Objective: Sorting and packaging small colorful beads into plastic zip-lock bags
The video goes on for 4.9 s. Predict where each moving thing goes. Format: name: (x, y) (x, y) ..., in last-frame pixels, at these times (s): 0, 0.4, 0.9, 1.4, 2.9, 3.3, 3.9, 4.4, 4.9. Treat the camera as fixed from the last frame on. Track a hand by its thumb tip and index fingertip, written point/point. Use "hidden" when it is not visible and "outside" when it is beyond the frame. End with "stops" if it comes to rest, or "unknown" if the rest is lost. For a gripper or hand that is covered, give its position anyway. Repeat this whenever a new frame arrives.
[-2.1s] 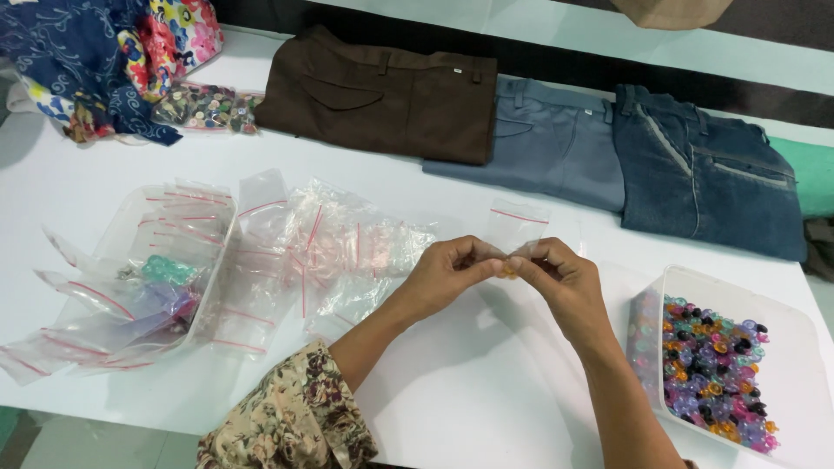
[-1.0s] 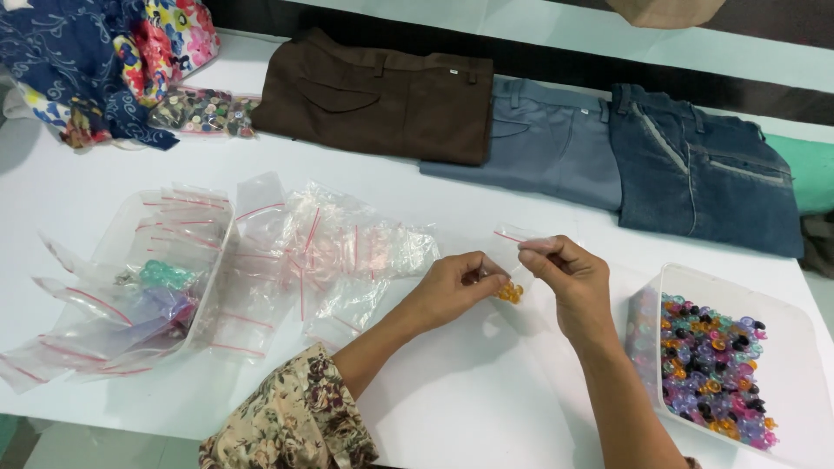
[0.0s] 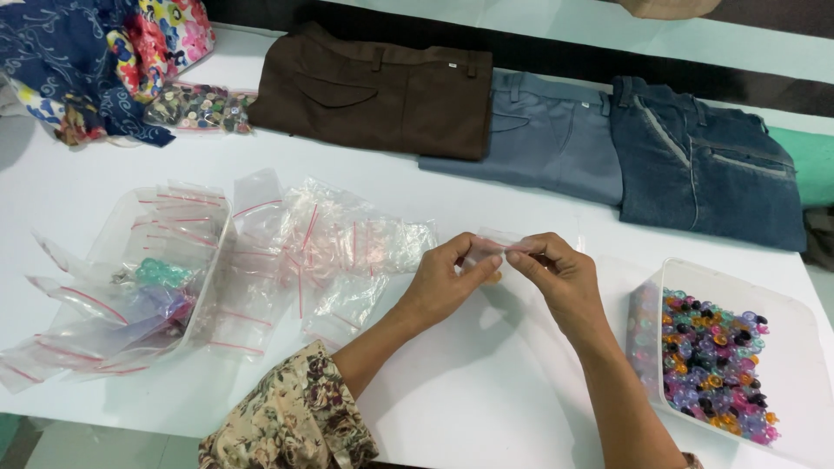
zip-lock bag of orange beads: (494, 258) (498, 262) (491, 262) (495, 259) (444, 280) (217, 245) hidden hidden hidden
left hand: (505, 264)/(500, 261) (499, 256)/(493, 253) (489, 249)/(487, 247) (498, 256)/(493, 254) (429, 278)/(430, 248) (65, 292)/(51, 272) (112, 328)/(110, 308) (679, 353)/(680, 348) (683, 314)/(683, 319)
right hand: (508, 257)/(508, 252) (483, 278)/(488, 270) (485, 282)/(491, 277) (487, 267)/(487, 260) (452, 276)/(449, 275) (205, 238)/(200, 222) (353, 344)/(330, 319) (779, 383)/(762, 353) (735, 359)/(711, 343)

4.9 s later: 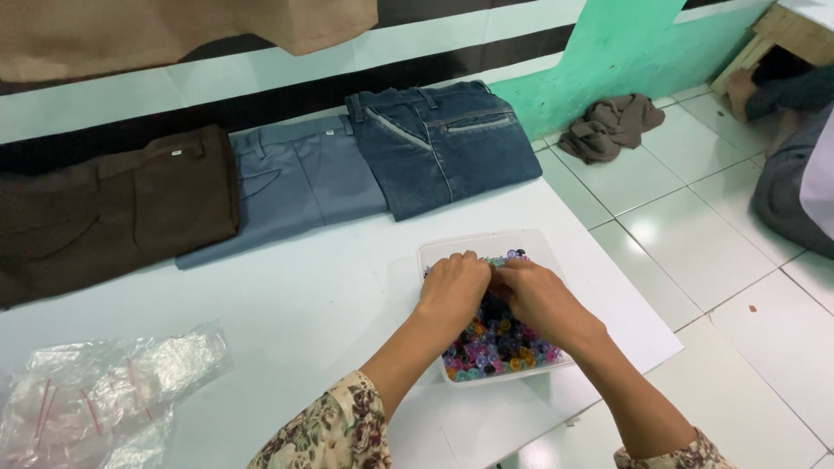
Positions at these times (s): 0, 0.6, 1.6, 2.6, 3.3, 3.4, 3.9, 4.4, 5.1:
left hand: (466, 277)/(469, 280) (426, 293)/(433, 281) (346, 337)/(351, 315) (427, 288)/(431, 280) (301, 405)/(299, 407) (306, 405)/(303, 403) (361, 364)/(359, 352) (445, 303)/(451, 301) (451, 284)/(446, 282)
right hand: (510, 294)/(493, 289) (469, 291)/(461, 285) (390, 336)/(385, 331) (460, 288)/(458, 279) (346, 390)/(338, 380) (346, 389)/(342, 385) (408, 359)/(402, 341) (474, 322)/(477, 314) (472, 303)/(470, 291)

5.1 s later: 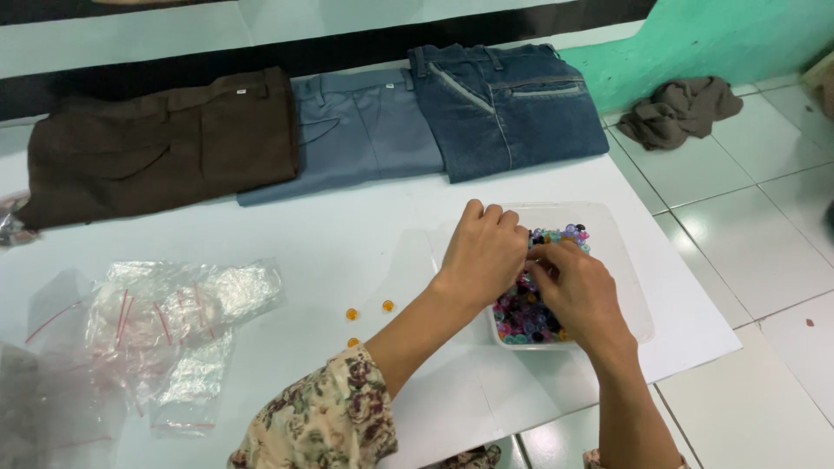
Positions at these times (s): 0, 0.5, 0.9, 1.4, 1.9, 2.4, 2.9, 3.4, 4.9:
orange bead: hidden (364, 358) (361, 374) hidden hidden hidden (364, 384) stops
orange bead: hidden (471, 311) hidden hidden hidden hidden (395, 365) stops
orange bead: hidden hidden hidden hidden hidden hidden (382, 270) hidden (357, 295)
orange bead: hidden hidden hidden hidden hidden hidden (508, 272) hidden (385, 289)
left hand: (515, 245)/(510, 243) (363, 355)/(357, 354) (364, 375)/(351, 371) (401, 359)/(388, 345) (502, 279)/(507, 278) (503, 274)/(509, 274) (379, 272)/(378, 266) (355, 298)/(353, 291) (501, 235)/(507, 240)
right hand: (531, 268)/(530, 256) (471, 324)/(466, 312) (390, 371)/(390, 361) (458, 377)/(451, 353) (540, 314)/(536, 302) (541, 301)/(536, 288) (508, 287)/(510, 268) (383, 294)/(380, 283) (554, 255)/(546, 251)

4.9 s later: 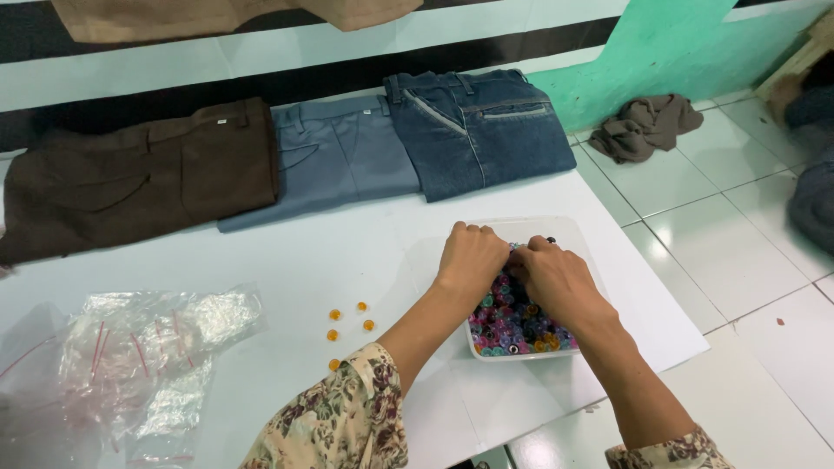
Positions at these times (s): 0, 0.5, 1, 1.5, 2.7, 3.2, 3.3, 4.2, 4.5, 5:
clear zip-lock bag with red seal: (224, 317) (224, 317) (224, 317) (224, 317) (218, 324) (191, 348) (216, 386) (256, 313) (292, 324) (300, 340)
orange bead: hidden hidden (541, 240) (386, 418) stops
left hand: (476, 254)/(481, 258) (479, 256)/(484, 256) (386, 309)/(373, 317) (350, 445)/(338, 445) (179, 454)/(181, 450) (171, 445)/(178, 442) (178, 424)/(206, 402) (264, 312)/(239, 269) (273, 324)/(281, 288) (299, 334)/(303, 295)
right hand: (526, 271)/(519, 267) (529, 272)/(520, 266) (539, 246)/(540, 238) (386, 426)/(380, 412) (235, 334)/(232, 325) (206, 339)/(214, 343) (228, 349)/(231, 356) (328, 309)/(322, 290) (305, 334)/(294, 335) (300, 358)/(299, 358)

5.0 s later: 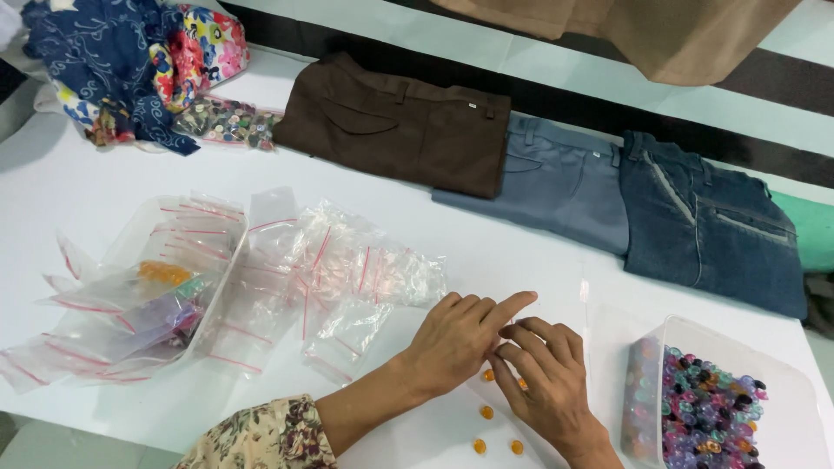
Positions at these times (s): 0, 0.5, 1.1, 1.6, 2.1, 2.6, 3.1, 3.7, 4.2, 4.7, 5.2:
clear zip-lock bag with red seal: (502, 334) (482, 340) (485, 321) (489, 324) (490, 328) (492, 327) (499, 319) (497, 330) (501, 334) (496, 315) (497, 319)
orange bead: (487, 375) (487, 375) (487, 375) (487, 375) (487, 375) (487, 375) (487, 375) (487, 375) (487, 375) (487, 375) (504, 371)
orange bead: (531, 334) (531, 334) (531, 334) (521, 334) (509, 333) hidden hidden hidden hidden hidden hidden
left hand: (492, 324)/(528, 296) (491, 372)/(515, 326) (498, 352)/(505, 312) (503, 356)/(509, 316) (506, 362)/(511, 322) (504, 358)/(510, 316) (503, 354)/(512, 306) (508, 361)/(518, 322) (510, 364)/(518, 324) (500, 352)/(508, 303) (501, 354)/(509, 307)
right hand: (494, 349)/(499, 350) (504, 357)/(507, 364) (542, 325)/(538, 309) (517, 340)/(506, 331) (520, 344)/(519, 323) (539, 335)/(539, 313) (499, 354)/(492, 347) (526, 348)/(522, 332) (531, 348)/(526, 334) (528, 376)/(528, 354) (510, 379)/(501, 365)

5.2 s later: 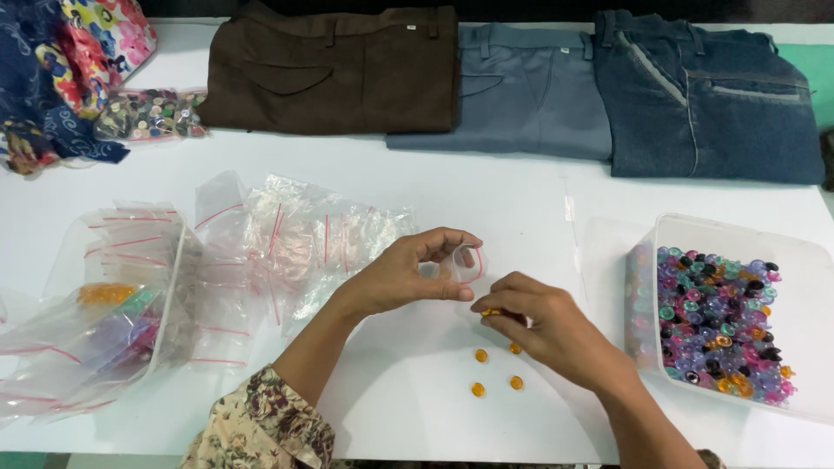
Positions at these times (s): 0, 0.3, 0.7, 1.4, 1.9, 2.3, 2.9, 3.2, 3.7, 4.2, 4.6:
clear zip-lock bag with red seal: (460, 264) (469, 284) (467, 284) (460, 266) (471, 282) (473, 285) (467, 274) (469, 274) (459, 272) (461, 275) (454, 269)
orange bead: (496, 311) (506, 294) (499, 292) hidden hidden hidden hidden hidden hidden hidden hidden
orange bead: (481, 354) (481, 354) (481, 354) (497, 324) (512, 297) hidden hidden hidden hidden hidden hidden
orange bead: (515, 348) (515, 348) (515, 348) (518, 321) (521, 297) (514, 291) hidden hidden hidden hidden hidden
orange bead: (477, 388) (477, 388) (477, 388) (477, 388) (477, 388) (477, 388) (477, 388) (487, 351) (511, 268) hidden hidden
orange bead: (516, 382) (516, 382) (516, 382) (516, 382) (516, 382) (516, 382) (519, 340) (521, 315) (524, 267) (501, 269) hidden
left hand: (470, 300)/(476, 248) (488, 324)/(494, 268) (485, 323)/(492, 268) (474, 299)/(481, 248) (488, 319)/(499, 269) (489, 321)/(501, 272) (480, 307)/(489, 257) (482, 308)/(493, 257) (475, 306)/(486, 254) (473, 309)/(487, 259) (456, 247)/(493, 235)
right hand: (488, 323)/(477, 310) (504, 305)/(495, 285) (502, 303)/(493, 280) (479, 359)/(472, 369) (508, 308)/(500, 290) (509, 303)/(501, 280) (503, 386)/(495, 346) (466, 424)/(454, 413) (510, 280)/(502, 258) (490, 281)/(483, 257) (519, 252)/(516, 225)

